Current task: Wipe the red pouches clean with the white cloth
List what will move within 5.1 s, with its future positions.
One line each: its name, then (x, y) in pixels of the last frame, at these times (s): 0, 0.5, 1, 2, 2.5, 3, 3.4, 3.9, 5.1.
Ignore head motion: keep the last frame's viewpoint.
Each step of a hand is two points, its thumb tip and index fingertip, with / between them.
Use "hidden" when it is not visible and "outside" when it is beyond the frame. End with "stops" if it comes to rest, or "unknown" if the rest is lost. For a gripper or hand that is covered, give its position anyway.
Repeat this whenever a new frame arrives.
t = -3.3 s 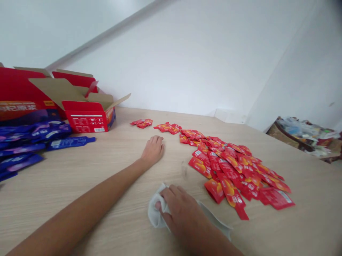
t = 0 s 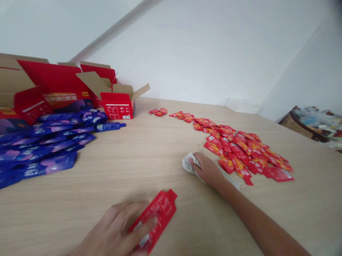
white cloth: (190, 163) (191, 162) (139, 229) (163, 179) (147, 203) (138, 217) (161, 178) (181, 160) hidden
red pouch: (156, 219) (158, 220) (160, 220) (151, 214) (145, 226) (152, 216) (150, 213) (156, 212) hidden
right hand: (191, 161)/(191, 161) (193, 158)/(193, 158) (143, 234)/(140, 233) (168, 182)/(165, 178) (151, 212)/(146, 205) (147, 218)/(144, 215) (166, 184)/(162, 179) (184, 158)/(183, 157) unknown

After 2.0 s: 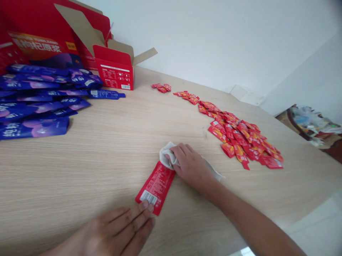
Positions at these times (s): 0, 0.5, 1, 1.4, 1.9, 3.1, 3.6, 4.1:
white cloth: (168, 155) (152, 176) (146, 188) (165, 154) (186, 139) hidden (184, 142) (193, 165)
red pouch: (157, 186) (152, 196) (159, 188) (156, 184) (164, 185) hidden hidden hidden
left hand: (137, 238)/(156, 224) (139, 243)/(156, 224) (138, 239)/(155, 225) (138, 242)/(157, 223) (156, 196)/(160, 174) (266, 122)/(258, 123) (206, 122)/(200, 128) (196, 124)/(194, 120)
right hand: (173, 158)/(170, 154) (156, 183)/(152, 178) (155, 190)/(152, 187) (170, 160)/(167, 155) (189, 138)/(188, 136) unknown

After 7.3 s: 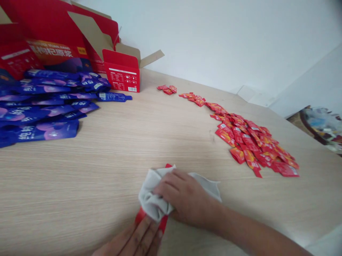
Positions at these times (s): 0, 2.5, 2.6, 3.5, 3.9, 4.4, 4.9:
white cloth: (154, 193) (147, 205) (156, 185) (183, 150) (196, 144) (231, 166) (230, 169)
red pouch: hidden hidden hidden (166, 196) (167, 186) hidden hidden
right hand: (157, 204)/(155, 201) (156, 213)/(152, 211) (160, 194)/(155, 190) (187, 152)/(184, 147) (200, 145)/(199, 143) (201, 145)/(199, 141) (198, 147)/(194, 142)

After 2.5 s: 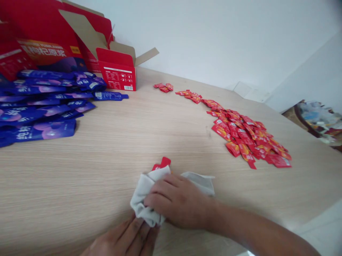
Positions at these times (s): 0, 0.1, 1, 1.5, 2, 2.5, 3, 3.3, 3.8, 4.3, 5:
white cloth: (146, 196) (154, 178) (180, 145) (193, 139) (227, 159) (226, 162) (190, 154) (197, 160) (186, 157) (192, 158) (198, 146)
red pouch: hidden hidden (164, 187) (166, 179) hidden hidden hidden hidden hidden hidden hidden
right hand: (155, 203)/(151, 202) (159, 186)/(154, 183) (184, 147)/(181, 142) (196, 140)/(196, 138) (198, 140)/(196, 136) (195, 142)/(191, 137) (193, 153)/(192, 148) (199, 158)/(197, 154) (191, 165)/(187, 155) (195, 159)/(192, 154) (200, 139)/(199, 145)

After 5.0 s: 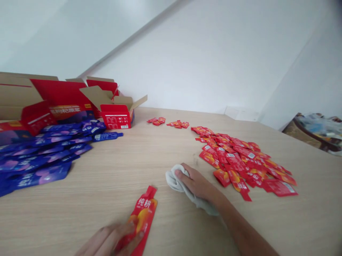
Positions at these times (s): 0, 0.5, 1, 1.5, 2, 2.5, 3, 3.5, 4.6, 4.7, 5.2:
white cloth: (177, 179) (165, 188) (168, 178) (140, 206) (120, 241) (154, 181) (145, 194) (185, 158) (190, 170) (190, 169) (169, 175)
red pouch: hidden hidden hidden (135, 234) (144, 202) (137, 226) (142, 214) (159, 174) (152, 191) (150, 193) (150, 195)
right hand: (177, 172)/(179, 178) (164, 194)/(166, 184) (165, 181)/(168, 178) (141, 208)/(142, 202) (130, 234)/(128, 232) (155, 187)/(153, 183) (146, 201)/(147, 194) (184, 156)/(187, 155) (191, 168)/(194, 168) (191, 169)/(194, 168) (171, 175)/(172, 173)

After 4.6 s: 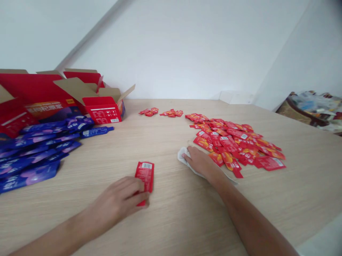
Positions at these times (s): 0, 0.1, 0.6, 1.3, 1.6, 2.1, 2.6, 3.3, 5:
white cloth: (184, 156) (183, 155) (161, 162) (145, 159) (136, 190) (140, 174) (142, 156) (150, 150) (213, 178)
red pouch: (144, 179) (143, 182) (144, 184) (144, 185) (143, 174) (143, 191) (143, 186) (141, 186) (211, 143)
left hand: (143, 201)/(149, 197) (141, 218)/(148, 206) (134, 255)/(143, 219) (129, 242)/(143, 221) (133, 246)/(143, 220) (133, 245)/(142, 220) (130, 241)/(143, 221) (132, 251)/(138, 222) (215, 138)/(213, 143)
right hand: (184, 154)/(188, 154) (185, 155)/(188, 154) (162, 162)/(163, 160) (146, 161)/(148, 158) (138, 194)/(138, 190) (140, 176)/(142, 172) (144, 156)/(144, 154) (149, 149)/(153, 147) (174, 163)/(173, 153)

